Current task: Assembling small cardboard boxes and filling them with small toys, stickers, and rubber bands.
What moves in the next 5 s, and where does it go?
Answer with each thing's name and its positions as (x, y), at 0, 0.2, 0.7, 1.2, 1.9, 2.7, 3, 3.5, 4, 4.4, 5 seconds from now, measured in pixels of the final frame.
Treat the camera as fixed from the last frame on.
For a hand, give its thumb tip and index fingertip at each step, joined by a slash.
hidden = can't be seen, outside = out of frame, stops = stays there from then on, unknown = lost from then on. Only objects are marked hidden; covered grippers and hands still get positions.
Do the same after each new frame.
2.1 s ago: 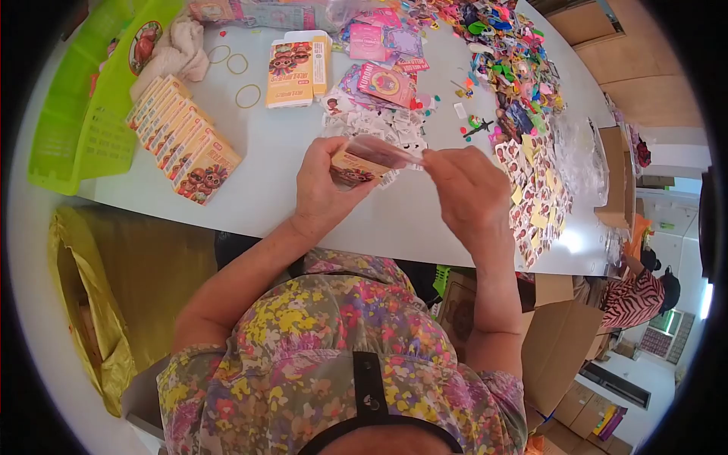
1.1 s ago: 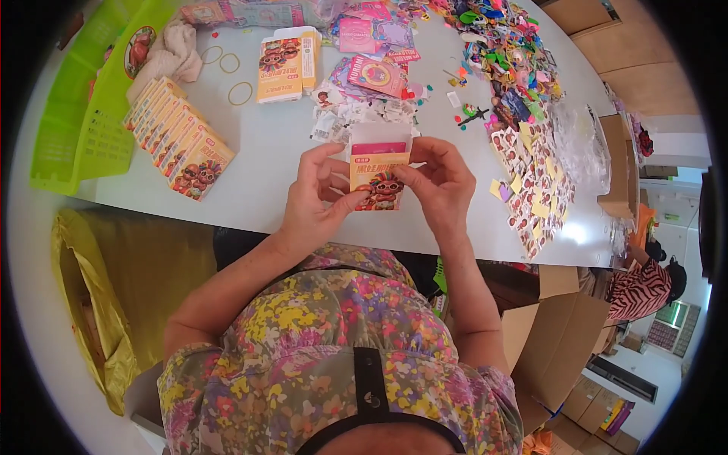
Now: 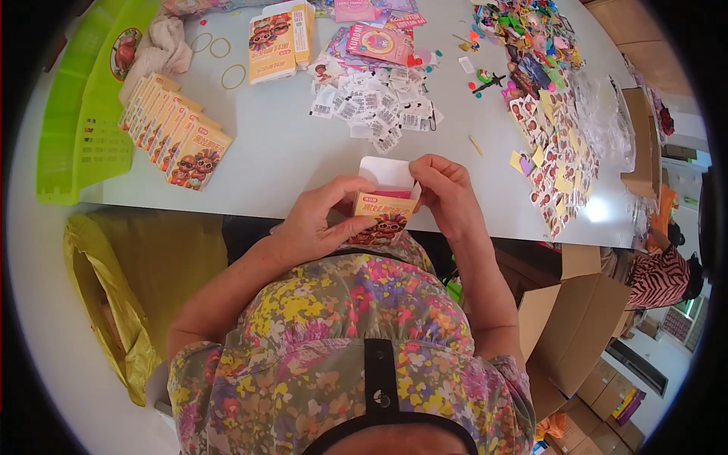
yellow printed cardboard box: (383, 214) (379, 209) (378, 215) (370, 215) (243, 156) (208, 147) (220, 142) (207, 160) stops
yellow printed cardboard box: (279, 42) (279, 42) (279, 42) (279, 42) (279, 42) (292, 32) (313, 85) (319, 124) (330, 175) (374, 187) (371, 212)
row of yellow boxes: (174, 131) (174, 131) (174, 131) (174, 131) (174, 131) (157, 118) (159, 117) (165, 121) stops
left hand: (370, 225)/(371, 188) (367, 215)/(365, 180) (368, 190)/(367, 178) (364, 192)/(365, 178) (251, 181)/(254, 160) (226, 167)/(220, 126) (239, 167)/(224, 111) (247, 203)/(221, 164) (347, 200)/(366, 131) (372, 174)/(381, 162) (353, 182)/(358, 149)
right hand: (417, 164)/(410, 175) (417, 177)/(412, 176) (409, 190)/(404, 177) (405, 198)/(399, 187) (275, 166)/(267, 143) (333, 59)/(324, 45) (363, 113)/(349, 102) (375, 154)/(367, 137) (374, 202)/(390, 151) (394, 160)/(390, 152) (401, 193)/(417, 170)

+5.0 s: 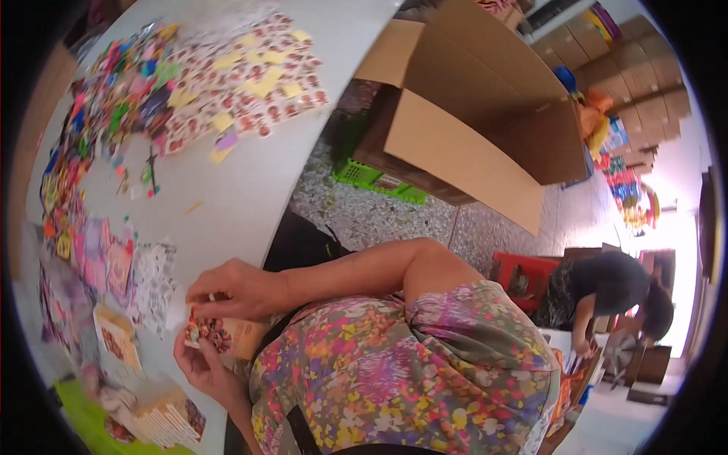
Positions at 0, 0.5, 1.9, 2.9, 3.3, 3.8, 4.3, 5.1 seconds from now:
yellow printed cardboard box: (222, 336) (252, 320) (218, 332) (192, 313) (199, 305) (191, 308) (202, 311) (177, 315)
small yellow-backed sticker: hidden hidden hidden (176, 139) (162, 181) hidden hidden (146, 268)
small white barcode packet: hidden hidden hidden hidden hidden (169, 258) (152, 255) (159, 300)
left hand: (202, 339)/(181, 325) (216, 316)/(209, 312) (219, 337)/(208, 336) (222, 319)/(173, 308) (230, 315)/(178, 299) (223, 309)/(174, 295) (229, 307)/(180, 294) (198, 298)/(159, 309)
right hand: (204, 315)/(190, 295) (236, 297)/(229, 293) (233, 306)/(219, 305) (187, 154)/(179, 146) (167, 179)/(162, 180) (172, 249)/(167, 245) (153, 251)/(151, 247) (147, 281)/(159, 277)

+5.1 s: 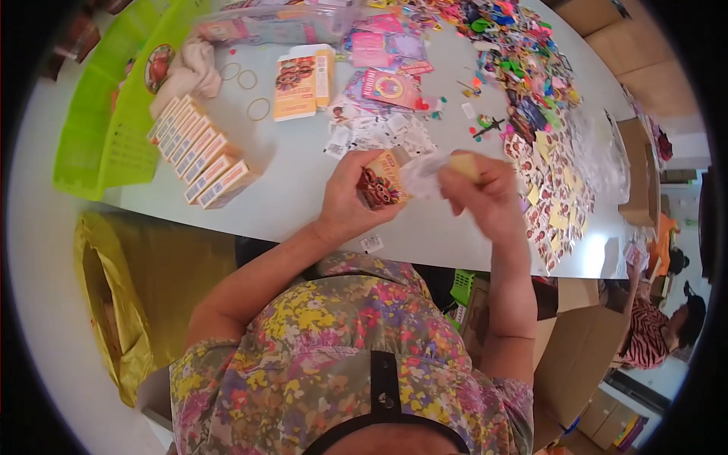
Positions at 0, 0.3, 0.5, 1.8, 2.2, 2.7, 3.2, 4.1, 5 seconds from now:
pink Kuromi card packet: (390, 88) (390, 88) (390, 88) (390, 88) (392, 91) (446, 84) (413, 92) (458, 95) (454, 117)
small yellow-backed sticker: (462, 166) (453, 173) (448, 184) hidden hidden hidden hidden hidden hidden
small white barcode packet: (423, 176) (442, 160) (419, 179) hidden hidden hidden hidden hidden hidden
small white barcode packet: (372, 243) (372, 243) (372, 243) (410, 210) hidden hidden hidden hidden hidden
left hand: (399, 202)/(380, 154) (398, 200)/(386, 160) (397, 195)/(385, 157) (389, 193)/(358, 147) (396, 207)/(379, 157) (393, 195)/(376, 146) stops
right hand: (448, 166)/(450, 179) (447, 177)/(454, 180) (437, 185)/(444, 188) (421, 217)/(423, 214) (409, 105)/(412, 88) (463, 89)/(464, 93) (463, 86)/(460, 81) (477, 100)/(484, 95) (483, 136)/(482, 127)

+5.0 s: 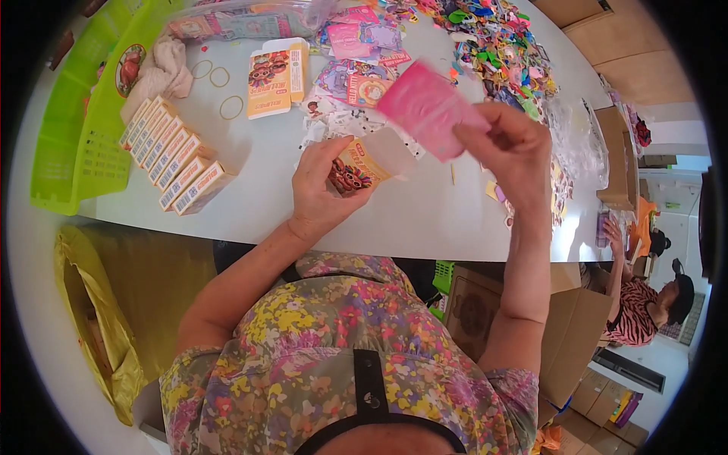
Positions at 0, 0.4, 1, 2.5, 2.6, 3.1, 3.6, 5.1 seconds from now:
yellow printed cardboard box: (362, 165) (366, 173) (315, 145) (338, 150) (338, 151) (335, 155) (324, 151) (375, 226)
pink Kuromi card packet: (430, 109) (396, 163) hidden hidden hidden hidden hidden hidden
bunch of pastel card packets: hidden hidden hidden (327, 1) (330, 3) outside (373, 40) (404, 42)
left hand: (367, 184)/(350, 138) (368, 190)/(360, 143) (328, 168)/(294, 123) (338, 175)/(313, 128) unknown
right hand: (459, 127)/(457, 117) (421, 170)/(410, 155) (332, 81)/(324, 64) (307, 12)/outside (308, 5)/outside outside (388, 61)/(389, 30) (450, 112)/(452, 110)

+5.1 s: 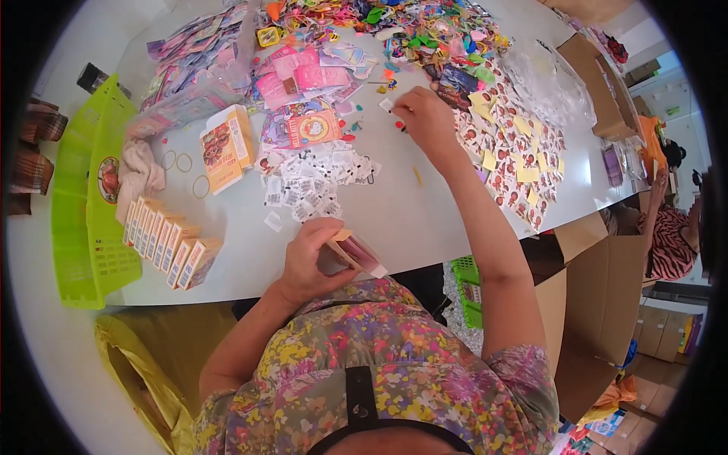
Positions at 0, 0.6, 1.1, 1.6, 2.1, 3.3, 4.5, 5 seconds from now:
yellow printed cardboard box: (353, 253) (340, 245) (339, 241) (341, 253) (326, 227) (334, 246) (338, 226) (330, 228)
small yellow-backed sticker: hidden hidden (456, 121) (451, 106) hidden hidden hidden hidden
blue balloon: hidden hidden hidden hidden hidden (382, 37) (405, 156) (344, 213)
left hand: (355, 267)/(339, 226) (346, 259)/(325, 218) (343, 254)/(323, 212) (347, 262)/(327, 222) (347, 240)/(313, 203) (347, 262)/(318, 218) (347, 239)/(321, 200) (347, 236)/(317, 201)
right hand: (400, 114)/(401, 111) (424, 125)/(424, 109) (463, 129)/(461, 117) (459, 98)/(457, 90) (350, 212)/(329, 203) (393, 57)/(392, 44) (419, 144)/(409, 143) (361, 197)/(354, 186)

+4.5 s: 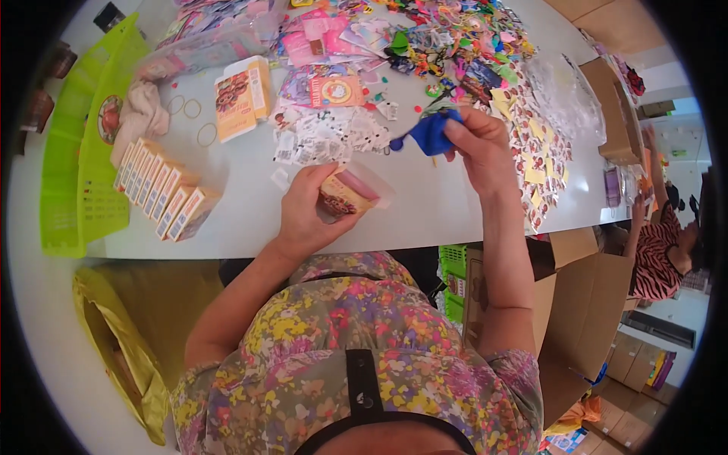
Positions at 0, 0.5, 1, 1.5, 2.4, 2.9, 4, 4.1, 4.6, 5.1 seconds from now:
yellow printed cardboard box: (347, 192) (339, 193) (334, 189) (339, 188) (349, 188) (351, 240) (347, 236) (302, 218) (208, 205) (191, 219)
flat yellow printed box blank: (241, 99) (241, 99) (241, 99) (241, 99) (241, 99) (241, 99) (241, 99) (241, 99) (238, 99) (254, 78)
blue balloon: (430, 132) (362, 177) (341, 182) (342, 170) hidden hidden hidden hidden hidden hidden
left hand: (353, 208)/(335, 163) (354, 204)/(332, 162) (353, 202)/(329, 162) (352, 201)/(326, 160) (358, 207)/(331, 164) (339, 242)/(336, 210) (347, 254)/(350, 220) (292, 239)/(285, 213) (209, 228)/(206, 209) (227, 247)/(198, 238)
right hand: (446, 122)/(436, 120) (382, 164)/(377, 150) (355, 194)/(347, 178) (361, 178)/(350, 162) (374, 188)/(393, 161) (377, 222)/(372, 205) (369, 229)/(366, 212) (321, 226)/(316, 205) (259, 130)/(243, 106) (290, 89)/(283, 81)

